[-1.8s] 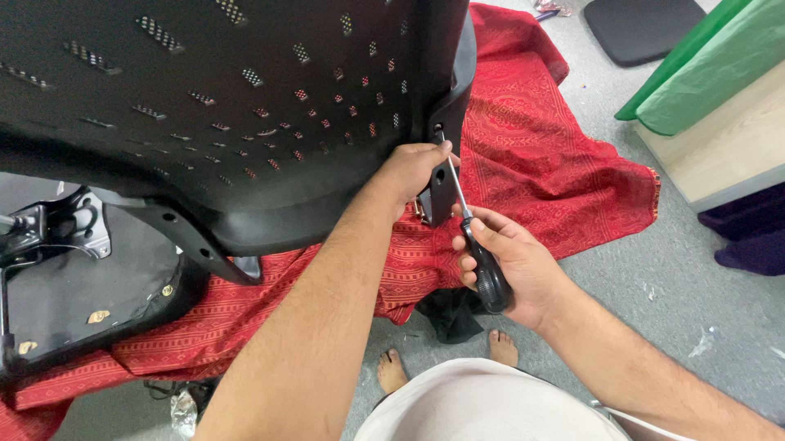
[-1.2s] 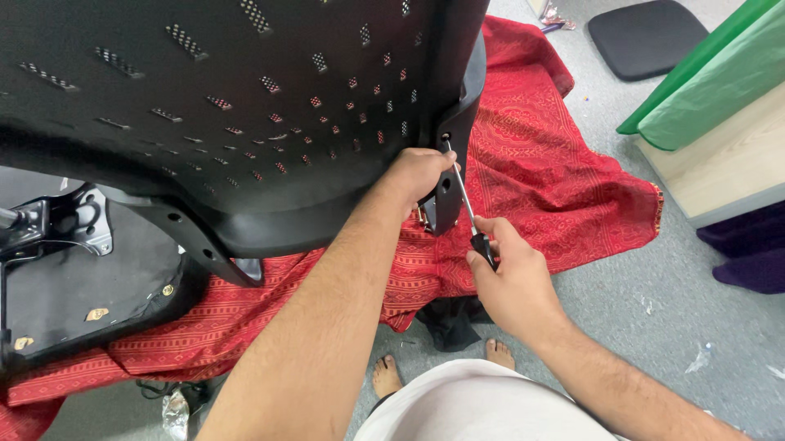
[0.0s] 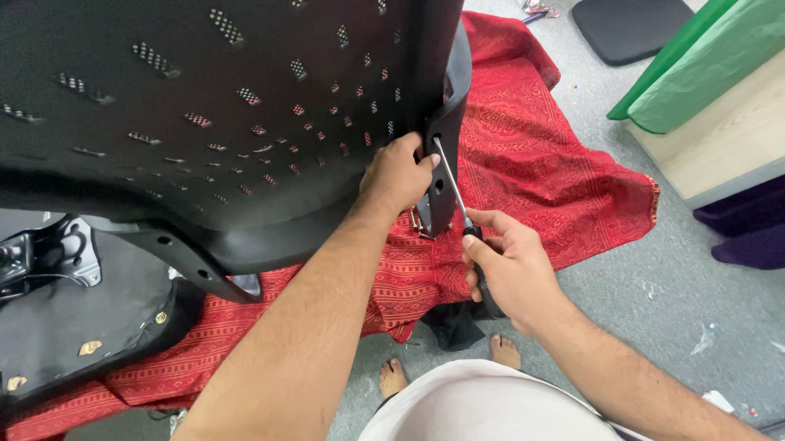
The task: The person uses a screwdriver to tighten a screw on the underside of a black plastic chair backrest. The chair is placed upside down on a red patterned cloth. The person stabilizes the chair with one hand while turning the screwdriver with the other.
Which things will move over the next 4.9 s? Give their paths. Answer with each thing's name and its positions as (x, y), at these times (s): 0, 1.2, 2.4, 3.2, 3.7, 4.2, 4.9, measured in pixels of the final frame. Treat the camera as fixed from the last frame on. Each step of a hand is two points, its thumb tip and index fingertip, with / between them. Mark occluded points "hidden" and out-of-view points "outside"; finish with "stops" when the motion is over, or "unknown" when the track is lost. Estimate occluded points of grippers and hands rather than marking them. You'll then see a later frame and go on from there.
black-handled screwdriver: (469, 225) (498, 195) (474, 158) (497, 212) (498, 234) (481, 246) (472, 243)
black perforated chair backrest: (245, 123) (226, 121) (198, 60) (238, 84) (248, 126) (253, 137) (251, 129)
left hand: (437, 156)/(420, 158) (431, 134)/(422, 124) (484, 89)/(481, 64) (466, 128)/(468, 102) (421, 165)/(421, 161) (427, 162)/(417, 161) (431, 161)/(420, 161)
right hand: (464, 242)/(461, 218) (463, 214)/(484, 207) (431, 174)/(467, 155) (485, 227)/(481, 196) (495, 245)/(478, 220) (482, 256)/(468, 232) (475, 253)/(470, 240)

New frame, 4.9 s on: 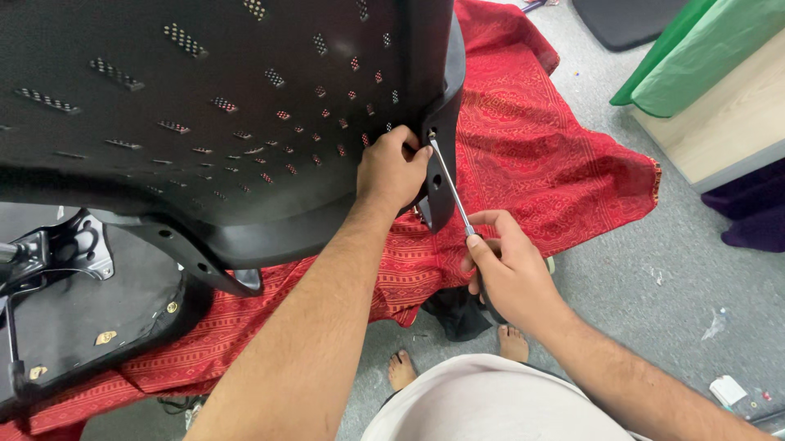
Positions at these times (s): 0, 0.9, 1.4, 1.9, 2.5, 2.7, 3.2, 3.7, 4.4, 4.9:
black-handled screwdriver: (470, 230) (481, 223) (475, 227) (472, 228) (474, 230) (474, 229) (480, 223) (498, 214) (468, 235) (459, 233)
black perforated chair backrest: (248, 123) (247, 120) (246, 120) (248, 122) (247, 124) (249, 123) (254, 123) (265, 140) stops
left hand: (428, 149)/(417, 150) (429, 149)/(417, 149) (428, 150)/(417, 152) (428, 149)/(417, 151) (428, 150)/(414, 151) (430, 149)/(417, 154) (439, 159)/(419, 177) (441, 158)/(423, 181) (456, 180)/(460, 206) (460, 225)/(483, 230)
right hand: (472, 240)/(468, 227) (479, 235)/(480, 225) (474, 240)/(475, 233) (471, 241)/(473, 231) (474, 245)/(477, 233) (471, 247)/(473, 228) (481, 232)/(470, 220) (501, 220)/(488, 219) (460, 246)/(462, 233) (482, 181)/(476, 185)

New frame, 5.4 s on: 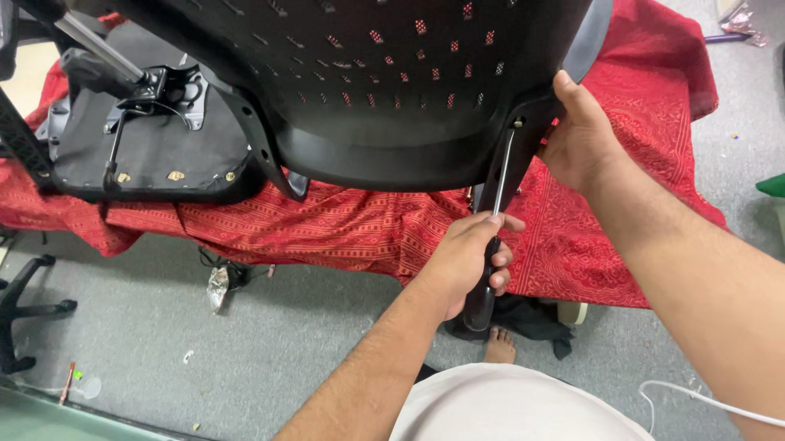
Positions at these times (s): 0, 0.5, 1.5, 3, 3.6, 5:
right hand: (563, 76)/(543, 66) (565, 80)/(535, 76) (565, 79)/(531, 77) stops

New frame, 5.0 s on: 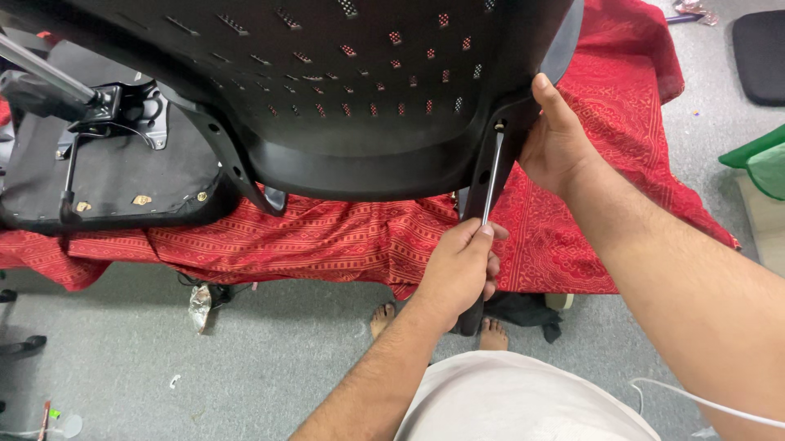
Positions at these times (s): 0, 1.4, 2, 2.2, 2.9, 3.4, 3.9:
left hand: (488, 227)/(507, 241) (485, 212)/(521, 220) (494, 205)/(522, 221) (498, 207)/(527, 221) (495, 206)/(523, 220) (501, 204)/(520, 209) (487, 209)/(509, 212)

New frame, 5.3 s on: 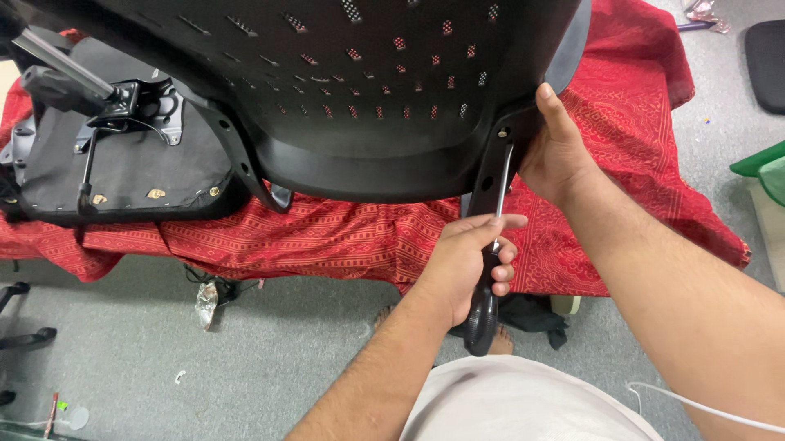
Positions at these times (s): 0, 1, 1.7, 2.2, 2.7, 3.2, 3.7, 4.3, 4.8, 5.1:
black-handled screwdriver: (494, 243) (490, 239) (488, 239) (487, 228) (477, 234) (486, 243) stops
left hand: (501, 218)/(523, 223) (494, 218)/(515, 222) (489, 218)/(512, 224) (496, 209)/(493, 225) (484, 205)/(488, 163) (498, 222)/(519, 196) (494, 212)/(516, 189) (489, 212)/(515, 188) (489, 209)/(514, 185) (494, 211)/(515, 197)

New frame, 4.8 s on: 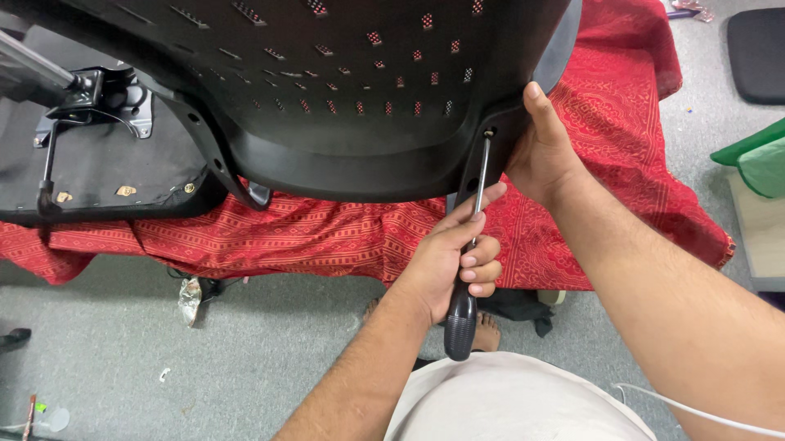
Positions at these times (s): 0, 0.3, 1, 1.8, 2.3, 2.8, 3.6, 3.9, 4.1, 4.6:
black-handled screwdriver: (471, 243) (476, 240) (483, 240) (486, 244) (477, 236) (473, 244) (458, 233) (459, 230) (454, 228) (467, 223)
left hand: (480, 211)/(505, 186) (484, 213)/(506, 198) (488, 215)/(505, 230) (491, 234)/(503, 214) (485, 230)/(503, 221) (477, 235)/(498, 241) (466, 235)/(469, 228) (463, 231)/(462, 223) (462, 225)/(461, 216) (470, 222)/(475, 225)

